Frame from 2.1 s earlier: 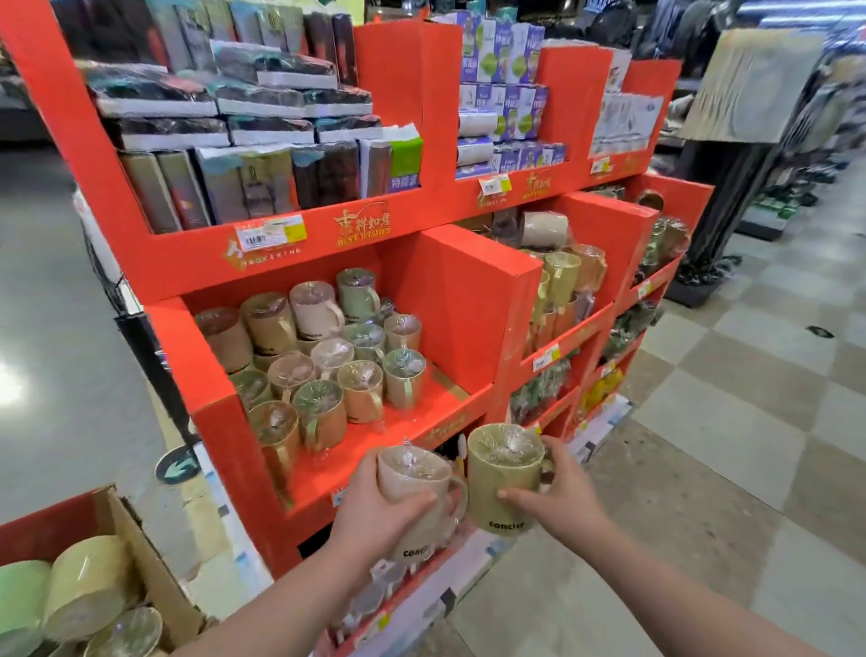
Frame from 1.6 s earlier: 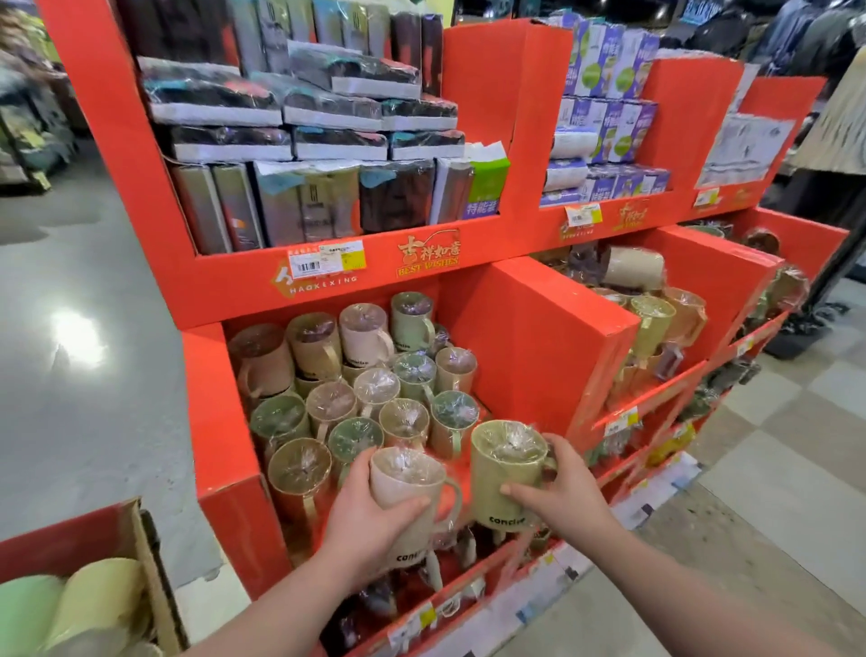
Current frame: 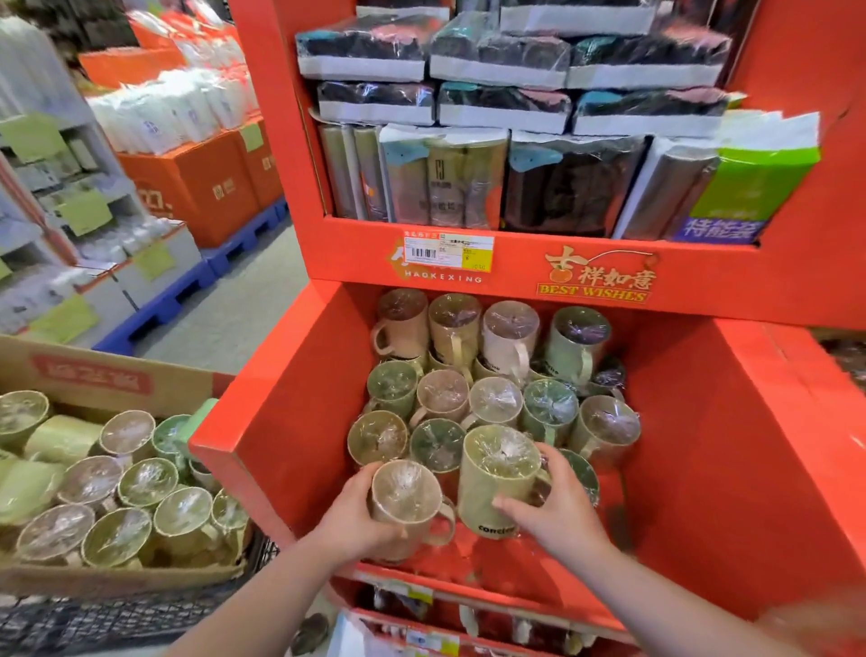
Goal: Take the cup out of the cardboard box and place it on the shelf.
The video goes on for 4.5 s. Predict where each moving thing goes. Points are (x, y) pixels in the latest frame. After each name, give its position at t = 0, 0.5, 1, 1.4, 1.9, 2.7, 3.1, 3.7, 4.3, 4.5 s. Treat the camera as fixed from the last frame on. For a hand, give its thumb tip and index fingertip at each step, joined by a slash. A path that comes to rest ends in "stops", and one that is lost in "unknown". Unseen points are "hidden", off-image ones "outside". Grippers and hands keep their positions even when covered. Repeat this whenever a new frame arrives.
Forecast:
pale pink mug: (407, 507) (404, 518) (411, 517) (412, 511) (420, 501) (416, 510) (397, 498) stops
yellow-green mug: (498, 480) (497, 491) (503, 490) (499, 487) (506, 484) (491, 500) (479, 504) (463, 483) (468, 505) (461, 508)
left hand: (409, 536)/(394, 463) (413, 544)/(378, 461) (419, 537)/(418, 462) (444, 517)/(395, 462) (430, 523)/(406, 448) (417, 526)/(427, 463) (396, 515)/(405, 471) (486, 520)/(440, 429) (466, 539)/(463, 429) (450, 525)/(443, 441)
right hand: (489, 503)/(524, 442) (488, 516)/(528, 456) (493, 511)/(537, 452) (488, 513)/(530, 453) (498, 510)/(535, 450) (481, 519)/(528, 455) (468, 526)/(515, 460) (448, 530)/(485, 458) (480, 534)/(461, 437) (468, 520)/(462, 466)

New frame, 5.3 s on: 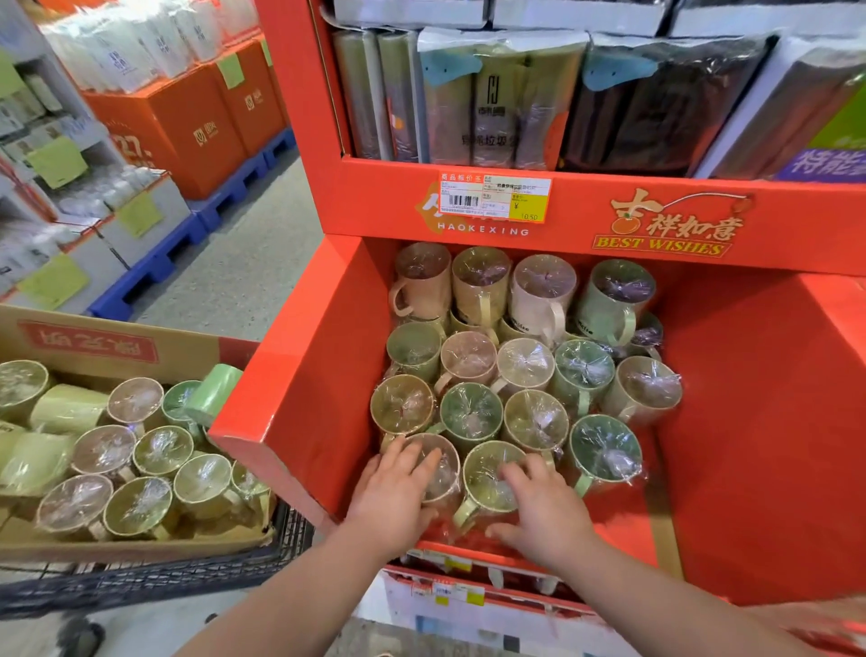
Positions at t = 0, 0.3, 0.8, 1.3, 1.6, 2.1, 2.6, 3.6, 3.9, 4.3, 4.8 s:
yellow-green mug: (491, 485) (491, 487) (473, 483) (482, 483) stops
left hand: (437, 493)/(436, 432) (433, 491)/(433, 443) (407, 488)/(418, 452) (429, 493)/(418, 443) (427, 516)/(418, 462) (362, 599)/(352, 544) outside outside outside (71, 493)/(87, 458) (137, 415)/(156, 387)
right hand: (482, 522)/(495, 462) (491, 514)/(494, 471) (472, 510)/(476, 468) (484, 505)/(485, 459) (485, 513)/(474, 463) (407, 579)/(387, 529) outside/(212, 615) (45, 600)/(57, 561) (120, 490)/(128, 461) (182, 453)/(196, 421) (228, 425)/(249, 403)

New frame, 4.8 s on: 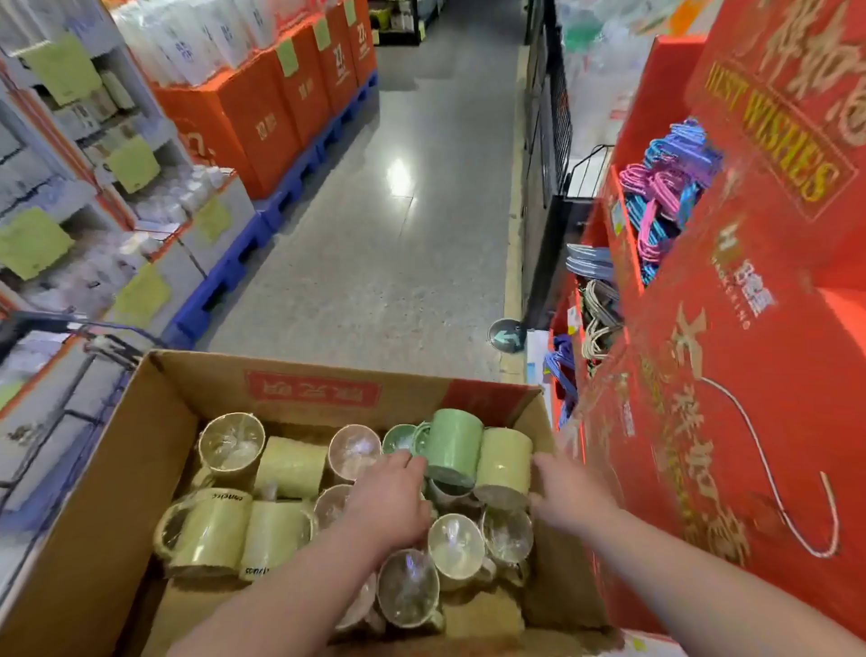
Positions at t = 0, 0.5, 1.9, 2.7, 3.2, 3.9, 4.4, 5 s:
mint green mug: (453, 447) (454, 444) (451, 489) (469, 530) outside outside outside outside
yellow-green mug: (503, 467) (499, 463) (507, 502) (544, 528) outside outside outside outside
left hand: (431, 491)/(427, 450) (451, 436)/(435, 404) (423, 475)/(431, 439) (434, 509)/(441, 500) outside outside outside outside
right hand: (528, 497)/(528, 464) (495, 456)/(525, 436) (481, 488)/(548, 465) (519, 535)/(587, 484) outside outside outside outside

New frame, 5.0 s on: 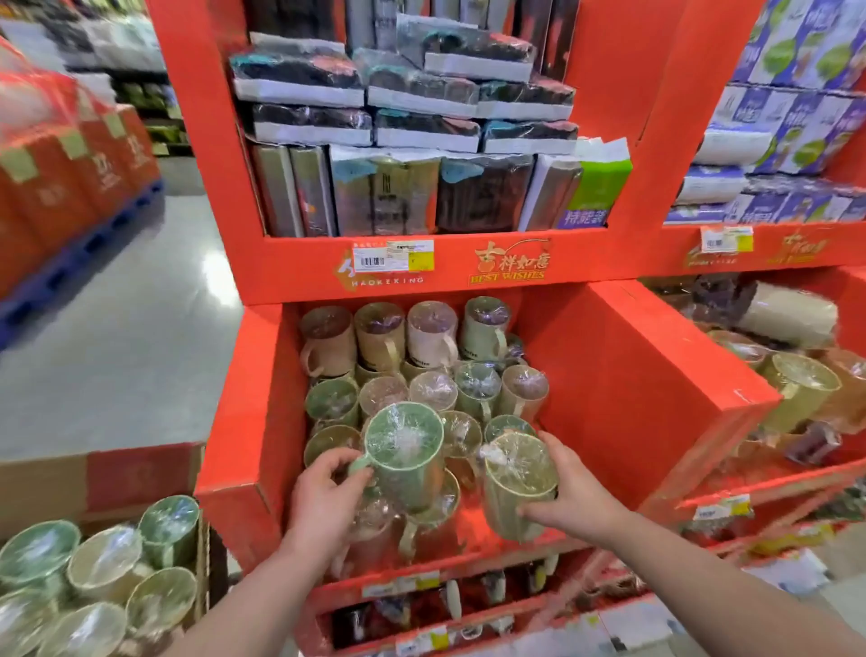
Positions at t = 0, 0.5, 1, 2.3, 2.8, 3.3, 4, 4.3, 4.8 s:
yellow-green mug: (518, 484) (495, 488) (484, 497) (484, 493) (484, 498) (479, 485) (480, 498) stops
darker green mug: (507, 429) (507, 429) (507, 429) (507, 429) (507, 429) (507, 429) (507, 429) (507, 429) (508, 451)
right hand: (515, 509)/(536, 427) (495, 519)/(503, 424) (499, 541)/(496, 431) (456, 474)/(494, 427) (498, 508)/(459, 442) (484, 498)/(474, 428) (485, 521)/(486, 447) (476, 499)/(484, 452) (508, 463)/(523, 413)

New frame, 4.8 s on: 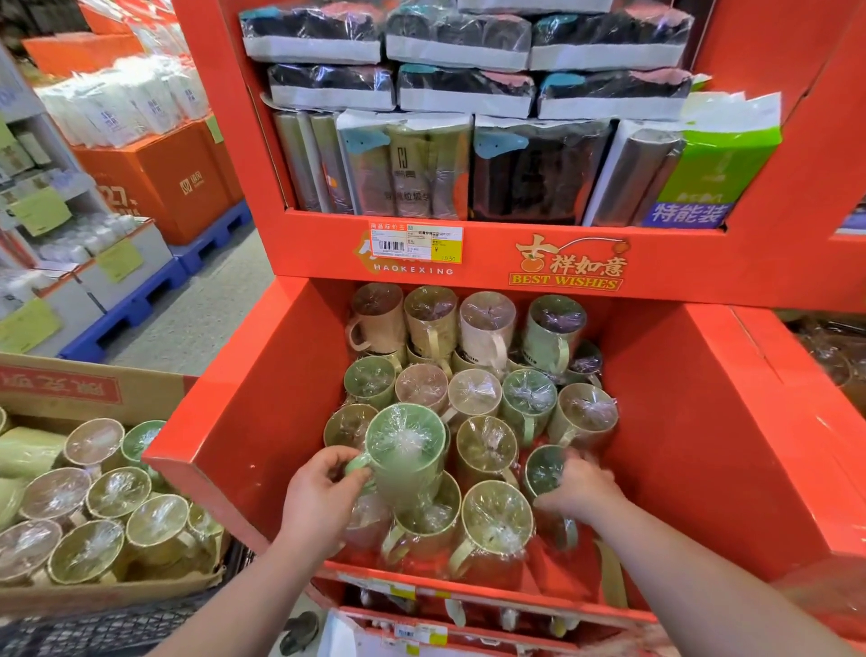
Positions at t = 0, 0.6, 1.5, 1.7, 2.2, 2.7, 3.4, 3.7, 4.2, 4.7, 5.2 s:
mint green mug: (406, 455) (404, 449) (406, 448) (427, 446) (537, 473) (584, 514) (577, 543) (570, 544) (569, 540) (574, 558) (574, 558)
darker green mug: (549, 482) (552, 467) (539, 464) (537, 466) (544, 466) stops
left hand: (366, 466)/(369, 458) (364, 461)/(368, 454) (368, 461)/(373, 454) (390, 460)/(392, 450) (502, 478)/(506, 465) (505, 551)/(504, 487) (484, 541)/(501, 501) (485, 542)/(502, 500) (485, 542)/(503, 501) (480, 538)/(476, 481) (368, 605)/(359, 545)
right hand: (533, 500)/(574, 445) (523, 452)/(571, 467) (512, 469)/(558, 437) (513, 442)/(538, 424) (530, 511)/(537, 402) (580, 536)/(583, 445) (606, 564)/(560, 471) (605, 557)/(559, 471) (603, 555)/(556, 476) (526, 532)/(521, 477) (413, 586)/(398, 540)

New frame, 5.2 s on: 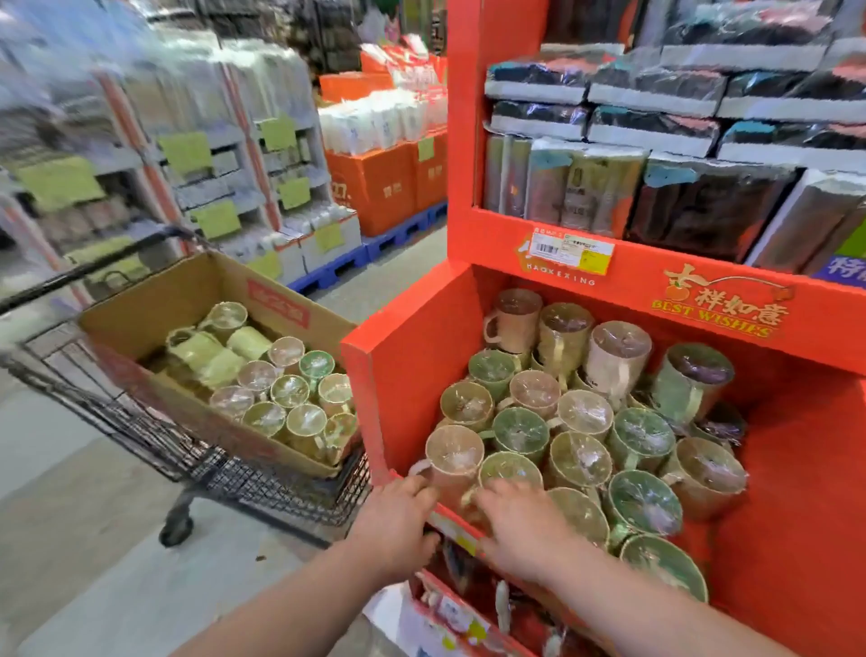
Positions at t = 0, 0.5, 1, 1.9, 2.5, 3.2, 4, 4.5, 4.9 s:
yellow-green mug: (265, 420) (265, 420) (265, 420) (265, 420) (265, 420) (268, 432) (265, 401) (266, 392) (271, 373)
yellow-green mug: (222, 368) (222, 368) (222, 368) (222, 368) (222, 368) (224, 362) (226, 367) (210, 372) (217, 350)
left hand: (437, 526)/(443, 482) (261, 544)/(271, 505) (124, 547)/(146, 507) (205, 390)/(217, 371) (221, 380)/(232, 369) (231, 370)/(240, 361) (237, 372)/(235, 358) (217, 364)/(205, 366) (214, 341)/(203, 346)
right hand: (477, 530)/(474, 493) (320, 533)/(323, 506) (201, 529)/(218, 506) (273, 402)/(284, 389) (262, 417)/(280, 416) (268, 431)/(276, 447) (279, 403)/(277, 405) (280, 394)/(277, 396) (284, 376)/(277, 379)

